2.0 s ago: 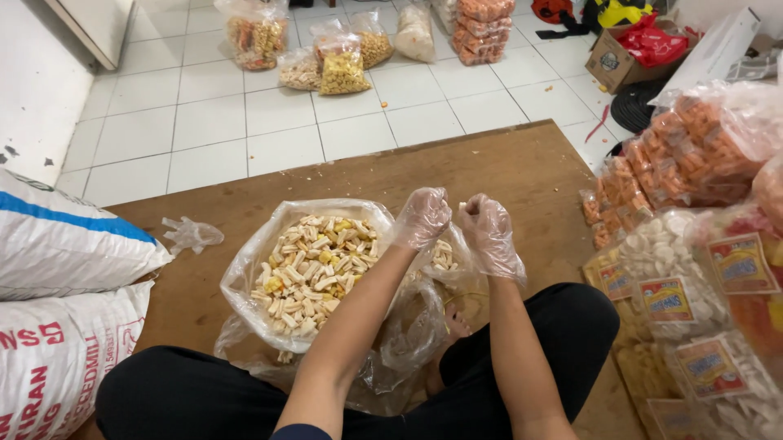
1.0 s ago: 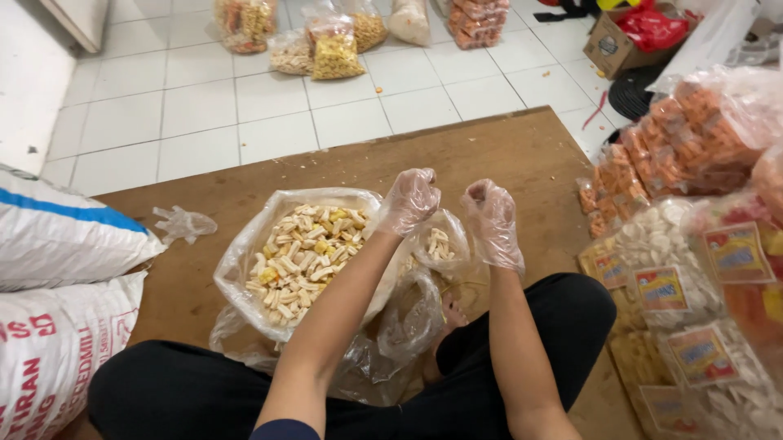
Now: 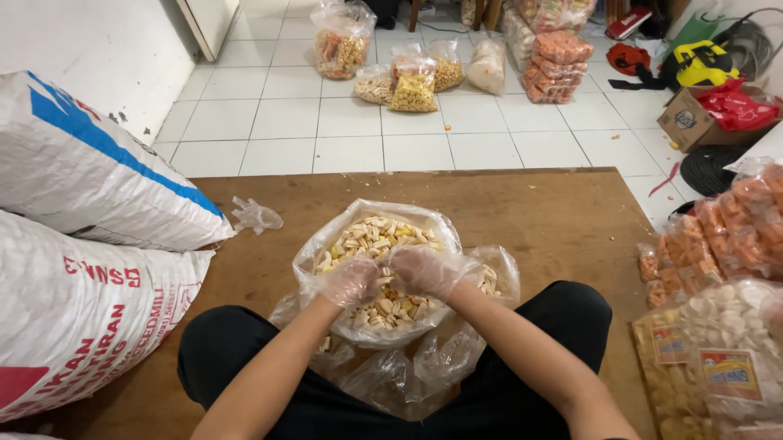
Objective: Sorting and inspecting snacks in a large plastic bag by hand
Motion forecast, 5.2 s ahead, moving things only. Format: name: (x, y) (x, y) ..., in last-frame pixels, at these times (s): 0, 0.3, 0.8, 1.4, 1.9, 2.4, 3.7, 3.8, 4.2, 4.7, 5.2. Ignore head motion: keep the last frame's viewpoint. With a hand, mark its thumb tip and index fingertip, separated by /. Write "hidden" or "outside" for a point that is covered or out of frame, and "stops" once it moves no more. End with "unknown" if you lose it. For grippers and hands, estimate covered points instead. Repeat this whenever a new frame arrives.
pale snack piece: hidden hidden hidden hidden hidden hidden hidden hidden hidden (456, 225) (514, 230)
left hand: (377, 287)/(368, 288) (381, 288)/(374, 290) (384, 283)/(383, 277) (382, 274)/(377, 276) (387, 270)/(384, 271) (387, 264)/(387, 263) (380, 247)/(377, 248) (380, 245)/(377, 250) (381, 249)/(374, 254) (419, 233)/(416, 227) (499, 225)/(500, 229)
right hand: (388, 285)/(392, 268) (400, 278)/(403, 274) (392, 267)/(389, 266) (397, 278)/(402, 274) (403, 263)/(402, 263) (400, 259)/(395, 253) (402, 250)/(393, 240) (402, 250)/(394, 244) (401, 253)/(393, 246) (449, 238)/(453, 222) (512, 236)/(523, 236)

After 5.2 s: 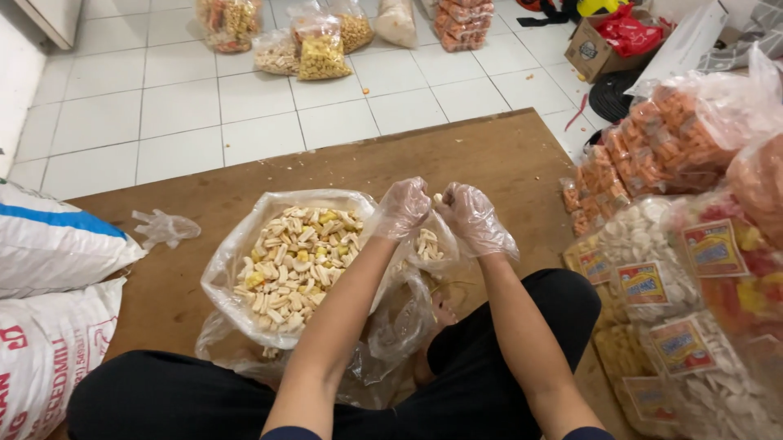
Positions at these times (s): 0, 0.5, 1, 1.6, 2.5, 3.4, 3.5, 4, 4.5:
pale snack piece: (438, 198) (444, 204) (451, 210) stops
left hand: (423, 195)/(425, 198) (408, 184)/(415, 178) (319, 275)/(314, 261) (306, 277)/(305, 282) (309, 270)/(307, 275) (323, 287)/(313, 278) (323, 287)/(314, 279) (320, 288)/(315, 284) (301, 264)/(305, 266)
right hand: (435, 206)/(446, 203) (452, 190)/(457, 185) (345, 245)/(347, 239) (327, 286)/(340, 282) (333, 279)/(322, 270) (321, 255)/(319, 250) stops

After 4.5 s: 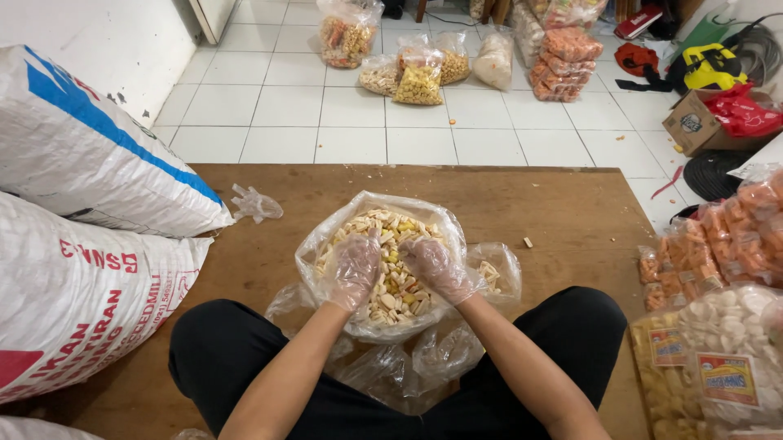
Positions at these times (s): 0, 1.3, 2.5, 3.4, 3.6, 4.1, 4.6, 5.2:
pale snack piece: hidden hidden (423, 245) (510, 228) hidden hidden hidden hidden
left hand: (387, 255)/(390, 258) (392, 245)/(391, 253) (416, 246)/(413, 250) (505, 227)/(505, 228) (513, 230)/(508, 230) (488, 216)/(491, 209) (397, 284)/(384, 274) (377, 270)/(366, 284)
right hand: (399, 259)/(398, 252) (398, 255)/(394, 254) (428, 247)/(430, 241) (531, 236)/(541, 227) (549, 227)/(542, 222) (519, 226)/(521, 220) (401, 271)/(404, 256) (392, 306)/(400, 290)

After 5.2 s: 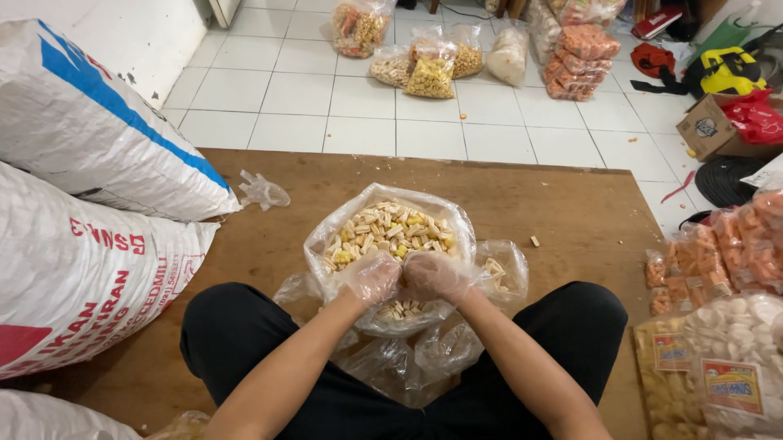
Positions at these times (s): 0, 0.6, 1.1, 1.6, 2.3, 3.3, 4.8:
left hand: (390, 263)/(378, 276) (382, 266)/(374, 270) (389, 271)/(382, 281) (388, 260)/(390, 270) (385, 250)/(372, 257) (391, 226)/(391, 239) (502, 214)/(493, 225)
right hand: (401, 300)/(410, 283) (405, 266)/(406, 260) (411, 270)/(411, 263) (418, 267)/(423, 263) (392, 277)/(398, 272) (422, 219)/(421, 223) (544, 238)/(551, 229)

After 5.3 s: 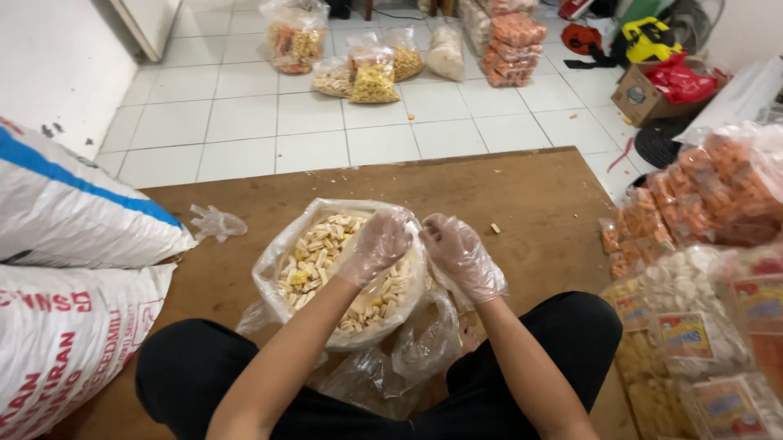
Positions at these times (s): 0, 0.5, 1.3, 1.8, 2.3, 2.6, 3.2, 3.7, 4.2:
left hand: (384, 215)/(392, 215) (350, 280)/(346, 286) (351, 281)/(351, 284) (323, 260)/(314, 251) (319, 258)/(322, 266) (331, 260)/(334, 266) (353, 270)/(349, 275) (348, 275)/(344, 284) (353, 276)/(352, 287)
right hand: (421, 235)/(424, 227) (350, 270)/(351, 262) (357, 298)/(363, 288) (370, 293)/(378, 283) (362, 284)/(353, 288) (354, 294)/(355, 296) (361, 292)/(359, 294) (359, 301)/(365, 296) (362, 311)/(355, 297)

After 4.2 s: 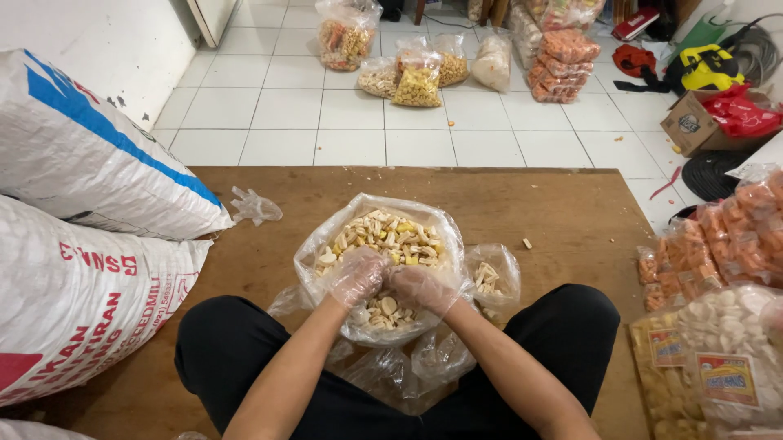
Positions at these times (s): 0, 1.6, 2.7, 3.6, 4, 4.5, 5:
left hand: (389, 266)/(386, 277) (380, 261)/(390, 252) (377, 252)/(378, 259) (380, 255)/(379, 257) (394, 238)/(394, 235) (391, 235)/(389, 235) (387, 240)/(388, 242)
right hand: (392, 302)/(387, 287) (388, 270)/(388, 266) (410, 252)/(415, 270) (396, 260)/(401, 268) (389, 243)/(386, 234) (386, 244)/(386, 232) (392, 241)/(393, 238)

